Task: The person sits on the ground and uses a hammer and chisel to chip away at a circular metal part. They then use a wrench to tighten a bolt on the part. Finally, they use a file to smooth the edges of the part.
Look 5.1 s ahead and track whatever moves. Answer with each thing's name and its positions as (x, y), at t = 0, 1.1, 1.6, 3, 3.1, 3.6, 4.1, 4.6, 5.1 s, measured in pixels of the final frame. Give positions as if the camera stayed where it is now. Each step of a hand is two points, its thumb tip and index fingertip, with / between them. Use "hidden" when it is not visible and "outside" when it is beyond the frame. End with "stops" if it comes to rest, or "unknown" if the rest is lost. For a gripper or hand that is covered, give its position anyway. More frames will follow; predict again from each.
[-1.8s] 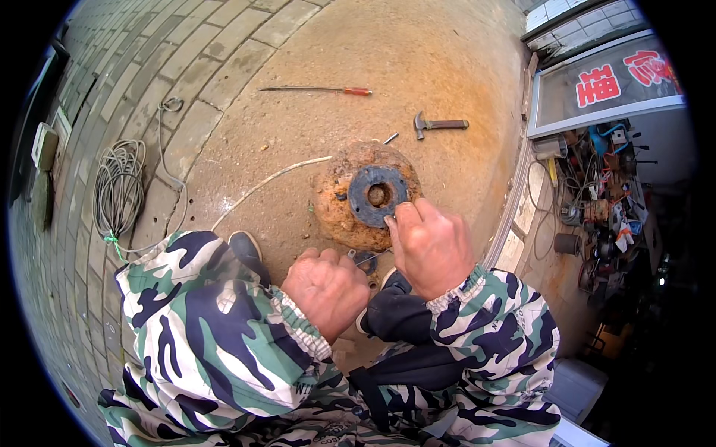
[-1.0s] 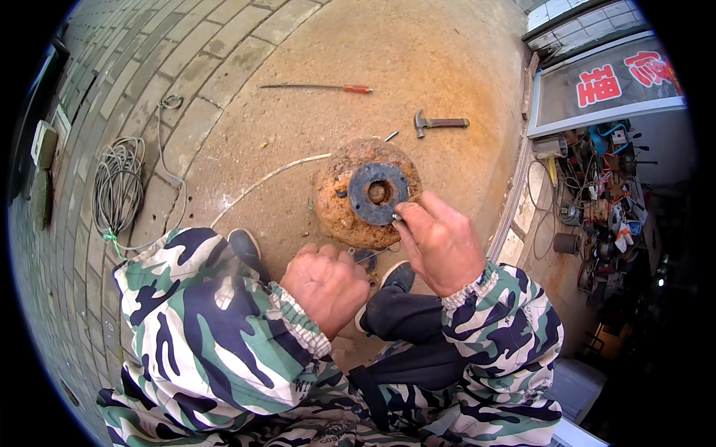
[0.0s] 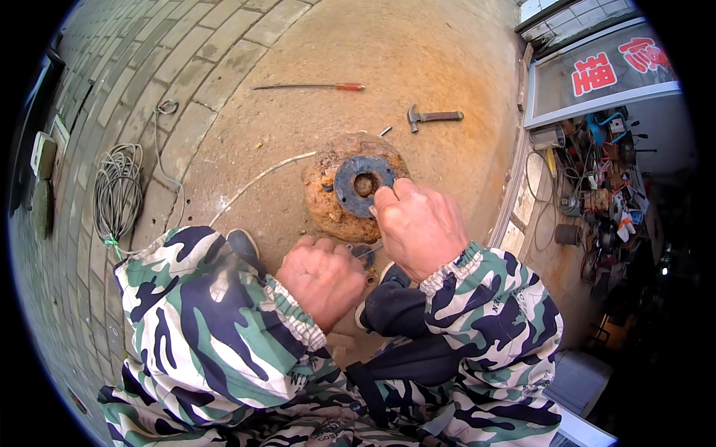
metal T-handle socket wrench: (386, 132) (386, 132) (386, 132) (386, 132) (415, 131) (439, 122) hidden hidden (551, 306)
left hand: (340, 282)/(342, 274) (336, 280)/(336, 272) (334, 282)/(335, 272) (293, 217)/(287, 228) (284, 210)/(284, 217) (303, 204)/(304, 181) (435, 309)/(432, 306) (423, 290)/(420, 271) (408, 198)/(404, 186)
right hand: (381, 211)/(394, 211) (397, 213)/(399, 213) (391, 211)/(397, 213) (408, 172)/(412, 172) (395, 172)/(395, 174) (407, 160)/(409, 163) (527, 258)/(505, 240) (651, 372)/(645, 365) (677, 210)/(684, 187)

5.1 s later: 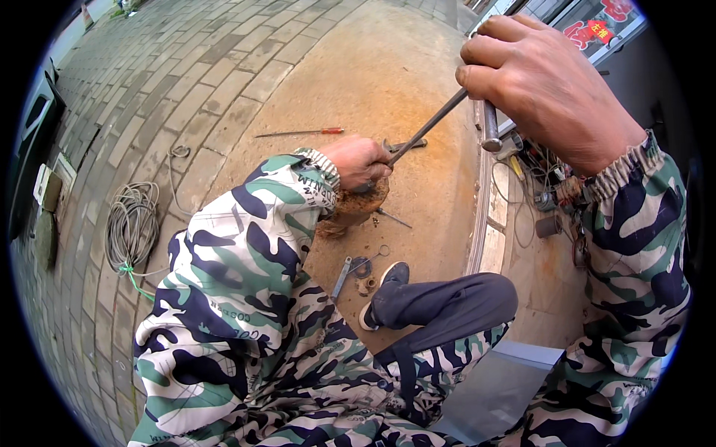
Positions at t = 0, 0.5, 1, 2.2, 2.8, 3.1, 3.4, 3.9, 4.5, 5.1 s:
metal T-handle socket wrench: (431, 123) (431, 126) (430, 128) (404, 120) (431, 124) (439, 117) (429, 94) (457, 103) (446, 97) (454, 103)
left hand: (389, 174)/(386, 171) (387, 178)/(386, 175) (388, 182)/(384, 178) (372, 182)/(367, 179) (382, 181)/(380, 179) (389, 186)/(386, 184) (374, 183)/(373, 179) (389, 49)/(399, 48) (438, 43)/(450, 57) (412, 14)/(404, 27)
right hand: (493, 84)/(490, 74) (494, 95)/(477, 75) (459, 81)/(481, 77) (459, 72)/(444, 44) (445, 67)/(471, 64) (457, 56)/(457, 48) (474, 94)/(476, 94) (468, 108)/(469, 107) (440, 102)/(454, 41) (451, 109)/(459, 75)

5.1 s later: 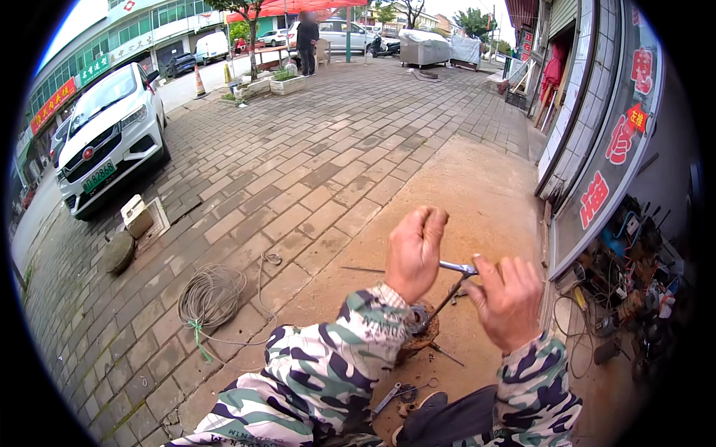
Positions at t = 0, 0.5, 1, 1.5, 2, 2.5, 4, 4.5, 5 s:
metal T-handle socket wrench: (446, 299) (456, 280) (461, 282) (469, 293) (465, 291) (466, 291) (462, 291) (468, 295) (476, 295)
left hand: (451, 215)/(449, 218) (481, 255)/(487, 264) (449, 307)/(445, 306) (457, 315)/(451, 313) (455, 315)/(452, 314) (454, 314)/(449, 314) (450, 315)/(447, 313) (454, 321)/(449, 319) (453, 319)/(451, 317)
right hand: (473, 284)/(478, 261) (460, 289)/(454, 270) (476, 264)/(485, 255) (481, 259)/(500, 272) (501, 266)/(483, 249) (487, 253)/(487, 241) (491, 264)/(504, 258) (480, 254)/(510, 264) (500, 256)/(516, 258)

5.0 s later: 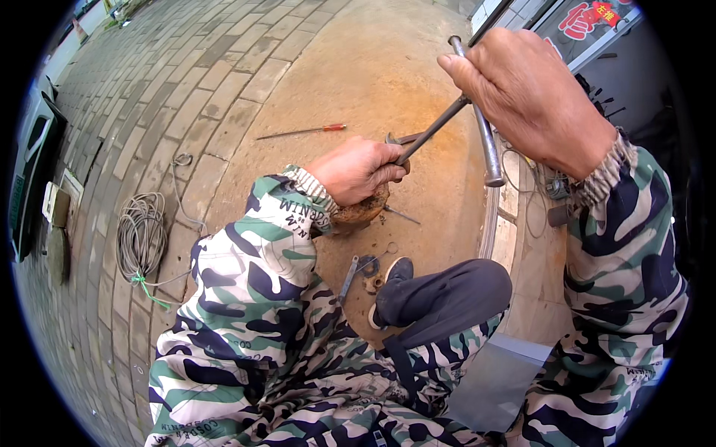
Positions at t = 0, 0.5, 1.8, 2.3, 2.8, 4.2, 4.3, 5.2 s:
metal T-handle socket wrench: (425, 136) (419, 137) (408, 139) (401, 131) (397, 133) (388, 128) (382, 126) (389, 118)
left hand: (394, 175)/(389, 172) (391, 174)/(388, 170) (387, 173)/(381, 171) (384, 172)/(378, 170) (380, 175)/(374, 168) (368, 179)/(368, 170) (366, 175)/(363, 166) (376, 175)/(372, 164)
right hand: (462, 76)/(487, 82) (447, 58)/(479, 66) (417, 73)/(478, 87) (447, 99)/(449, 64) (448, 79)/(456, 68) (370, 144)/(384, 141) (368, 142)/(385, 141) (374, 141)/(384, 134)

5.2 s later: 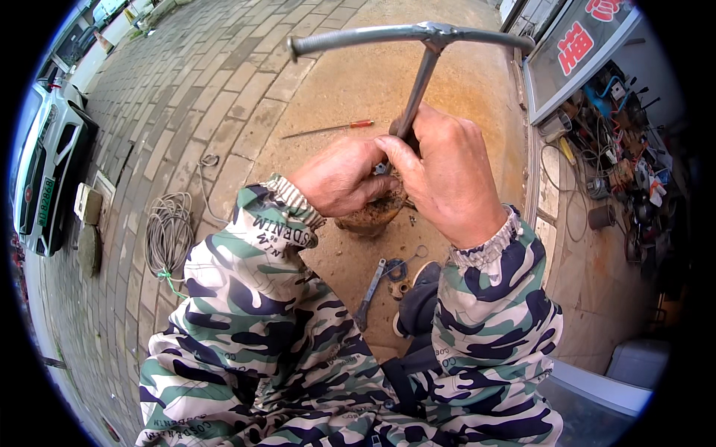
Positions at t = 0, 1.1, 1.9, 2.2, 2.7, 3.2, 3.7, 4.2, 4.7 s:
metal T-handle socket wrench: (411, 112) (416, 126) (401, 113) (410, 111) (458, 123) (491, 141) (517, 134) (491, 147) (468, 118)
small silver bolt: hidden hidden hidden hidden hidden (399, 167) (311, 111) (261, 145) hidden
left hand: (400, 179)/(396, 165) (394, 189)/(389, 176) (394, 176)/(388, 155) (390, 181)/(394, 159) (366, 189)/(371, 174) (399, 181)/(406, 167) (306, 115)/(316, 122) (265, 154)/(279, 128) (265, 112)/(279, 119)
right hand: (388, 140)/(403, 132) (387, 148)/(402, 139) (389, 145)/(403, 133) (393, 143)/(408, 136) (456, 107)/(456, 105) (529, 124)/(520, 125) (539, 121)/(535, 120) (482, 139)/(476, 146) (464, 135)/(462, 143)

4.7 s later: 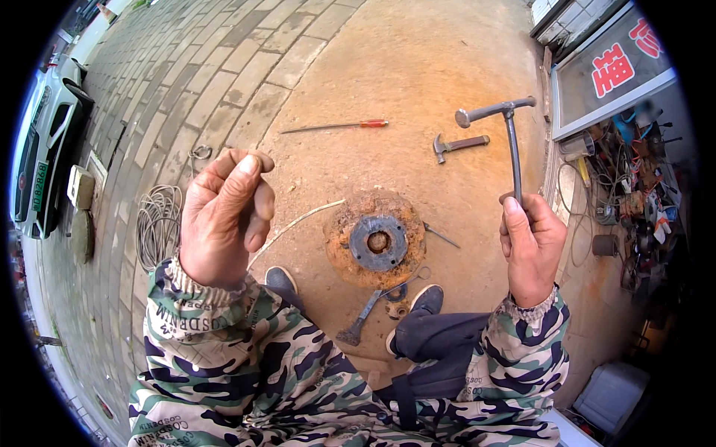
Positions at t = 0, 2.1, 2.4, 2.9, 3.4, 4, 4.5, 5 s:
metal T-handle socket wrench: (517, 179) (534, 284) stops
left hand: (245, 159)/(267, 163) (352, 217)/(353, 206) (352, 218)/(355, 208) (354, 220)/(361, 211) (358, 220)/(366, 210) (353, 219)/(366, 205) (360, 220)/(356, 200) (359, 221)/(362, 211)
right hand: (508, 202)/(502, 206) (556, 231)/(531, 260) (548, 234)/(527, 259) (548, 238)/(525, 257) (541, 236)/(522, 253) (541, 236)/(520, 255) stops

